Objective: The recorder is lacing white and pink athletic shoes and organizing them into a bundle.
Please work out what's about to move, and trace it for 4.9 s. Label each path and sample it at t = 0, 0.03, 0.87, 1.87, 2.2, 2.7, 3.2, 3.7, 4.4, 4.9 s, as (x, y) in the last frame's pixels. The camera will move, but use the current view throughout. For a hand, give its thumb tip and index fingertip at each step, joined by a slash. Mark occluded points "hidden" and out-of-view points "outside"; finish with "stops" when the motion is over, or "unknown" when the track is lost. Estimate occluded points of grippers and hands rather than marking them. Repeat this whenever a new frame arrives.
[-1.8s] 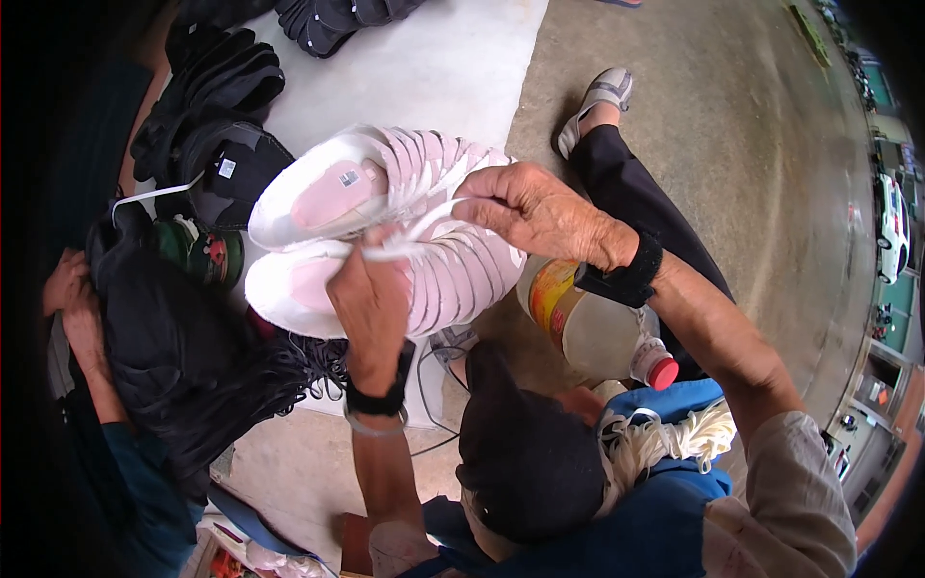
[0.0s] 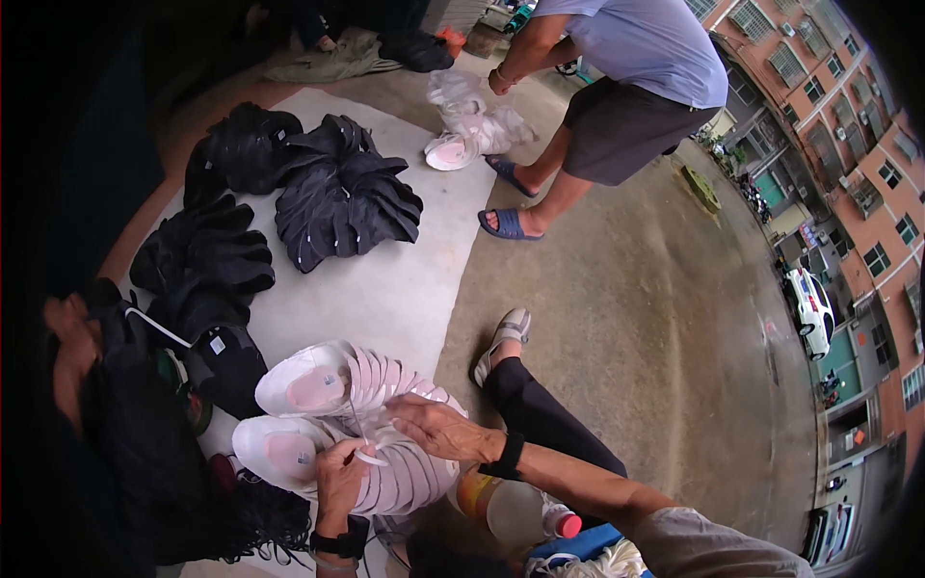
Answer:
white shoelace: (364, 441) (364, 440) (369, 447) (351, 420) (349, 415) (331, 419) (354, 439) (347, 435) (337, 434) (339, 433)
left hand: (371, 450)/(371, 448) (371, 449)/(370, 447) (364, 449)/(367, 436) (304, 416)/(322, 425) (335, 420)/(338, 421) (356, 430)/(350, 423) (350, 430)/(348, 425) (345, 425)/(344, 421) (337, 417)/(337, 420) (348, 434)/(329, 423)
right hand: (403, 434)/(392, 427) (393, 427)/(379, 416) (365, 425)/(365, 437) (381, 392)/(381, 408) (373, 388)/(375, 402) (355, 428)/(339, 424) (369, 427)/(353, 419) (363, 424)/(357, 417) (354, 436)/(348, 429) (357, 425)/(353, 422)

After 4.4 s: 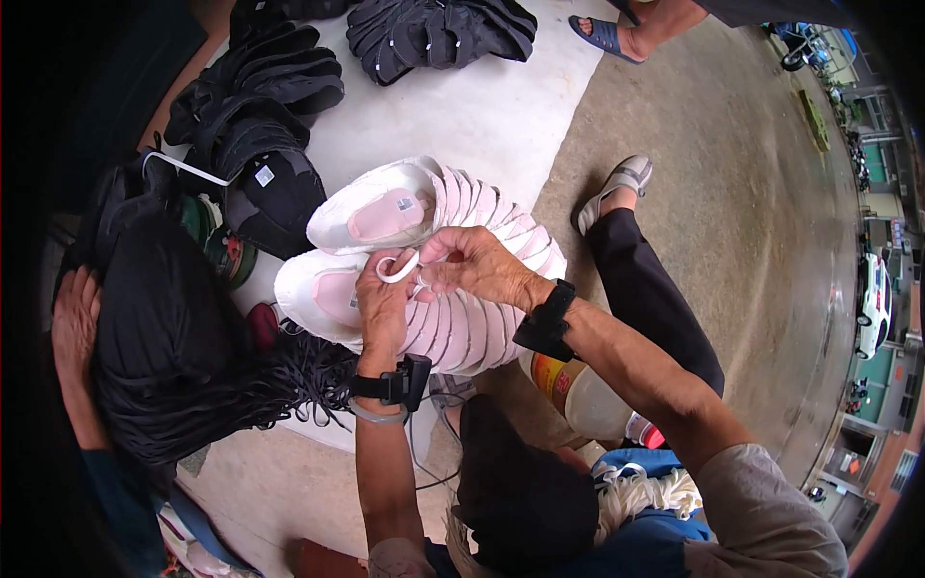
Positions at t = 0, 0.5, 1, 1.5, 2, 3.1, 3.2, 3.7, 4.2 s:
bundle of white and pink shoe uppers: (422, 260) (422, 260) (422, 260) (422, 260) (422, 260) (422, 260) (422, 260) (422, 260) (448, 252)
white shoelace: (406, 270) (408, 268) (414, 262) (433, 258) (428, 257) (435, 266) (438, 267) (440, 276) (427, 260)
left hand: (409, 249)/(409, 252) (420, 271)/(397, 255) (424, 268)/(377, 246) (426, 275)/(418, 265) (431, 275)/(425, 267) (422, 287)/(429, 290) (423, 291)/(430, 296) (433, 309)/(433, 310) (415, 200)/(406, 191)
right hand: (428, 274)/(422, 264) (435, 260)/(429, 256) (440, 264)/(434, 253) (439, 255)/(430, 260) (440, 257)/(431, 260) (466, 255)/(458, 248) (464, 249)/(456, 242) (460, 257)/(454, 249) (534, 226)/(543, 215)

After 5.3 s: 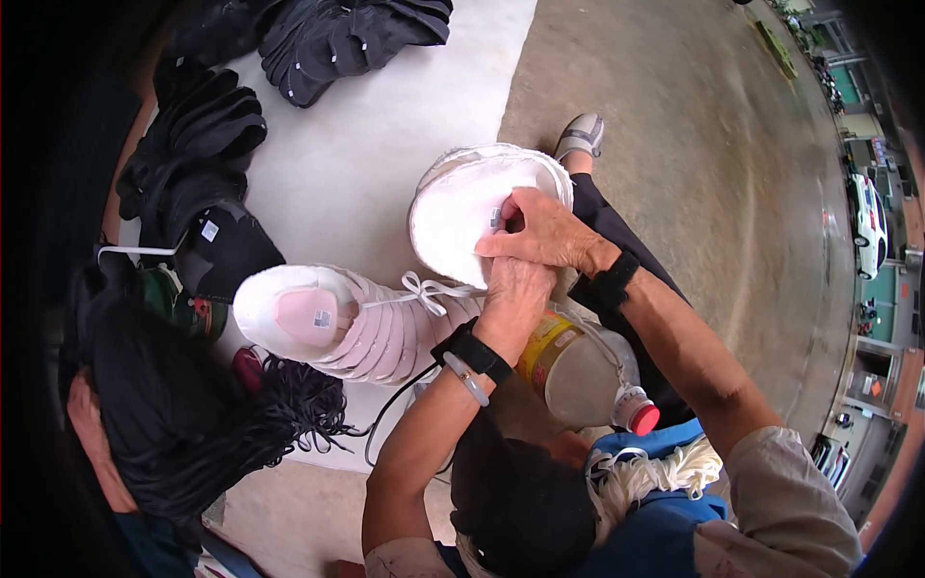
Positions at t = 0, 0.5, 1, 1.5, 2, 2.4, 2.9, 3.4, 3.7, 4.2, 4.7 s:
bundle of white and pink shoe uppers: (455, 246) (472, 233) (522, 287) (526, 306) (517, 303) (521, 358) (530, 190) (516, 215) (482, 221) (488, 199) (496, 200)
white shoelace: (421, 290) (452, 290) hidden hidden hidden hidden (507, 323) (489, 340) (455, 343) (487, 308) (499, 321)
left hand: (534, 264)/(541, 235) (431, 267)/(425, 276) (468, 318)/(470, 321) (480, 230)/(498, 258) (445, 254)/(465, 256) (344, 351)/(355, 316) (425, 212)/(393, 218) (401, 251)/(376, 220) (405, 224)/(379, 188) (441, 206)/(447, 183) (426, 222)/(392, 187)
right hand: (482, 246)/(509, 224) (493, 287)/(507, 233) (540, 351)/(520, 269) (559, 339)/(525, 305) (547, 366)/(549, 308) (516, 397)/(487, 331) (549, 266)/(522, 221) (573, 260)/(548, 234) (564, 273)/(541, 254) (550, 203)/(525, 211) (533, 208)/(528, 247)

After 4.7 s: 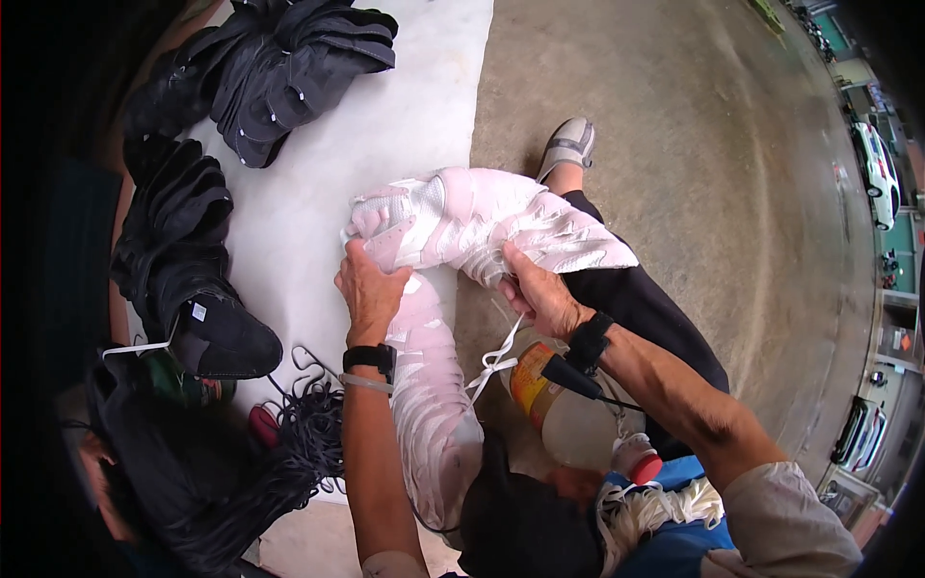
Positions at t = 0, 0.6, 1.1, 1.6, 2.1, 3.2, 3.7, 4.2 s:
bundle of white and pink shoe uppers: (462, 246) (309, 314) outside outside outside outside (720, 542) (696, 454)
white shoelace: (494, 361) hidden hidden hidden outside hidden hidden hidden
left hand: (403, 269)/(362, 238) (231, 432)/(175, 394) outside outside unknown
right hand: (509, 243)/(510, 285) (492, 325)/(476, 352) (726, 478)/(660, 472) (672, 531)/(591, 472) unknown

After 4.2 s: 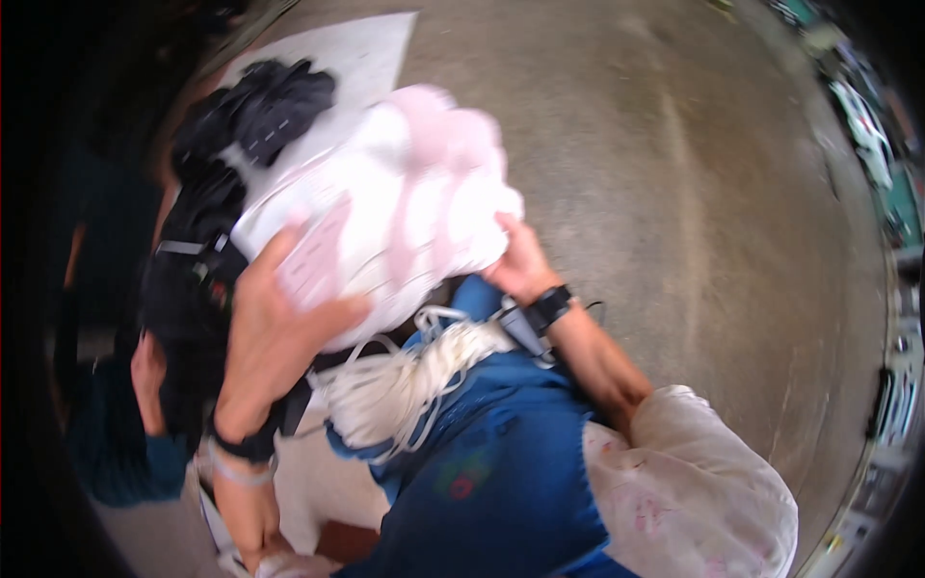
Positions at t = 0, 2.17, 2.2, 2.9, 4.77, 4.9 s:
bundle of white and pink shoe uppers: (397, 210) (389, 259) (385, 262) (370, 257) (384, 268) (387, 257)
left hand: (363, 303)/(332, 236) (318, 514)/(306, 496) (320, 519)/(308, 503) (308, 285)/(275, 237) (340, 557)/(360, 567) (340, 544)/(352, 551)
right hand: (494, 210)/(469, 204) (378, 248)/(386, 183) (387, 243)/(396, 180) (432, 235)/(420, 180) (397, 244)/(386, 202) (401, 228)/(392, 193)

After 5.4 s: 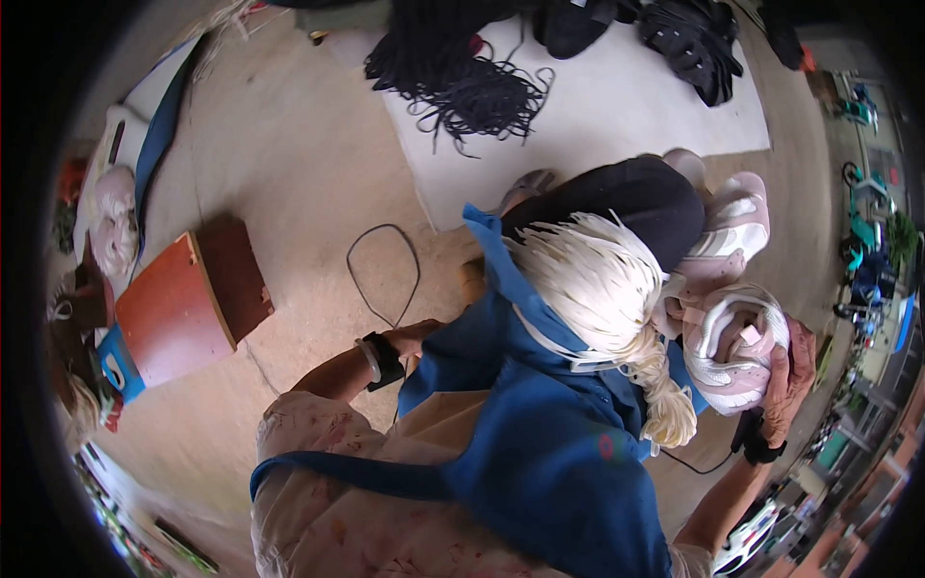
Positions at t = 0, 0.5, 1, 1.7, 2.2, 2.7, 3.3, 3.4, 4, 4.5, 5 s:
bundle of white and pink shoe uppers: (726, 303) (738, 299) (771, 286) (748, 319) (732, 307) (733, 269) (744, 228) (752, 220) (760, 147) (730, 188) (637, 244)
left hand: (453, 339)/(461, 330) (513, 259)/(514, 267) (650, 229)/(644, 247) (625, 200)/(669, 159) (690, 221)/(704, 193) (693, 155)/(683, 173) (754, 138)/(745, 160) (760, 126)/(751, 153) (730, 18)/(718, 46) (644, 45)/(627, 68) (586, 159)/(550, 182)
right hand: (781, 344)/(788, 318) (758, 364)/(776, 320) (760, 331)/(778, 302) (764, 303)/(779, 281) (720, 401)/(684, 400) (753, 362)/(739, 341) (756, 277)/(741, 262) (761, 271)/(748, 256) (783, 243)/(776, 224) (759, 288)/(753, 257) (712, 301)/(692, 276)

